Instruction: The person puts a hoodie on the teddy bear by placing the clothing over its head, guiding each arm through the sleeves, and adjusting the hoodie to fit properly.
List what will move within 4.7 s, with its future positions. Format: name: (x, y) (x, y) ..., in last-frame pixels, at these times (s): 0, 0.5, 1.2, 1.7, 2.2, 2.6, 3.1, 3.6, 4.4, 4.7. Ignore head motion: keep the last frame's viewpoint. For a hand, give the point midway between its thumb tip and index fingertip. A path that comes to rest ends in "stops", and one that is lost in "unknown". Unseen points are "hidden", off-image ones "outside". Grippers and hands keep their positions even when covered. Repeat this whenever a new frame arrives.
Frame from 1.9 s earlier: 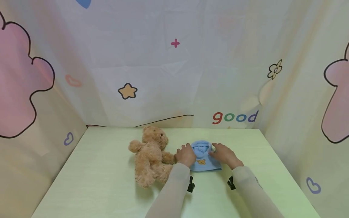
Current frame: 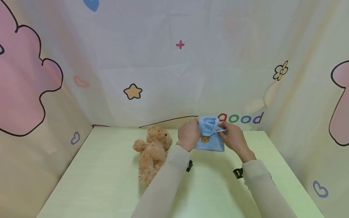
tan teddy bear: (153, 154) (153, 154) (153, 154) (153, 154) (153, 154) (153, 154) (156, 160) (164, 160) (180, 157) (180, 157)
small blue hoodie: (209, 134) (202, 127) (181, 125) (168, 133) (162, 143) (160, 144) (156, 144) (166, 143) (181, 141) (182, 140)
left hand: (197, 127) (190, 120) (173, 115) (161, 120) (155, 129) (152, 134) (145, 138) (155, 138) (171, 136) (177, 146)
right hand: (217, 128) (213, 121) (195, 120) (183, 127) (176, 136) (174, 142) (171, 145) (181, 143) (196, 141) (195, 138)

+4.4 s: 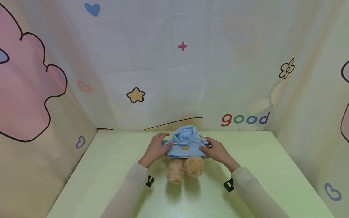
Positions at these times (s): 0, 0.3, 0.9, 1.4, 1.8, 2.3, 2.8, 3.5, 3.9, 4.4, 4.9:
small blue hoodie: (185, 143) (187, 143) (185, 142) (186, 143) (185, 143) (186, 145) (187, 136) (189, 123) (189, 120) (189, 120) (189, 125)
left hand: (175, 138) (181, 149) (179, 147) (179, 150) (179, 147) (182, 147) (182, 134) (185, 119) (184, 118) (184, 120) (183, 126)
right hand: (200, 143) (199, 140) (195, 147) (193, 150) (194, 147) (193, 149) (196, 133) (197, 121) (197, 118) (199, 120) (200, 128)

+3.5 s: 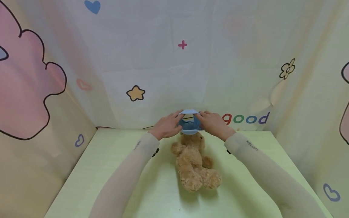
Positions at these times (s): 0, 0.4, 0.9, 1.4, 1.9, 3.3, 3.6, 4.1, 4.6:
tan teddy bear: (191, 159) (191, 159) (191, 159) (191, 159) (191, 159) (187, 158) (185, 157) stops
small blue hoodie: (189, 122) (189, 119) (189, 119) (189, 124) (190, 126) (189, 131) (188, 130) (188, 132) (186, 133)
left hand: (185, 119) (183, 118) (184, 119) (183, 126) (184, 132) (186, 134) (185, 137) (183, 139) (180, 139)
right hand: (197, 120) (197, 117) (198, 120) (199, 127) (199, 131) (195, 137) stops

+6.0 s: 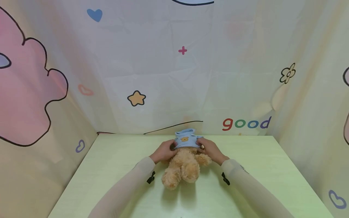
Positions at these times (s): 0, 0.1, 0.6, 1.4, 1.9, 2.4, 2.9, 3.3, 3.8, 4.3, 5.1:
tan teddy bear: (184, 160) (185, 159) (183, 159) (186, 161) (186, 161) (186, 162) (184, 162) (185, 162) (184, 164) (183, 164) (193, 165)
left hand: (180, 146) (180, 146) (179, 146) (180, 147) (184, 146) (184, 150) (174, 145) (182, 147) (179, 143) (181, 136) (182, 140)
right hand: (198, 145) (196, 145) (194, 143) (199, 145) (194, 146) (194, 151) (196, 147) (194, 149) (193, 150) (190, 151) (193, 140)

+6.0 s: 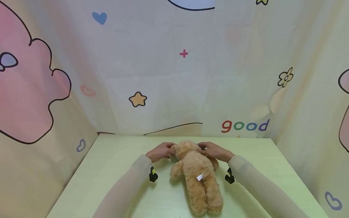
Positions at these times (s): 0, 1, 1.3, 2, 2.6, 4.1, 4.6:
tan teddy bear: (196, 169) (188, 172) (184, 170) (186, 171) (184, 168) (185, 174) (185, 177)
small blue hoodie: (200, 147) (182, 143) (183, 142) (184, 143) (184, 144) (183, 150) (184, 153)
left hand: (179, 147) (176, 147) (176, 147) (181, 148) (180, 146) (183, 161) (181, 166)
right hand: (196, 146) (193, 150) (193, 151) (196, 151) (189, 145) (193, 160) (194, 164)

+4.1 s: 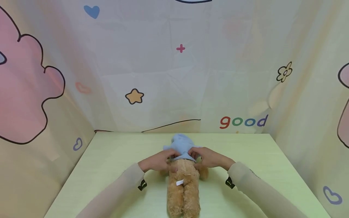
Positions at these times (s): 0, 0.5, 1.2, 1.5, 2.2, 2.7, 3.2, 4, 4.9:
tan teddy bear: (183, 172) (184, 174) (184, 169) (187, 164) (188, 161) (186, 162) (186, 156) (190, 158) (191, 159)
small blue hoodie: (182, 147) (182, 151) (180, 145) (179, 140) (181, 132) (177, 135) (188, 131) (188, 139) (189, 140)
left hand: (181, 159) (179, 164) (172, 148) (174, 142) (183, 134) (174, 145) (185, 143) (178, 149) (186, 150)
right hand: (191, 157) (193, 162) (190, 146) (189, 143) (190, 138) (187, 139) (197, 141) (201, 147) (195, 150)

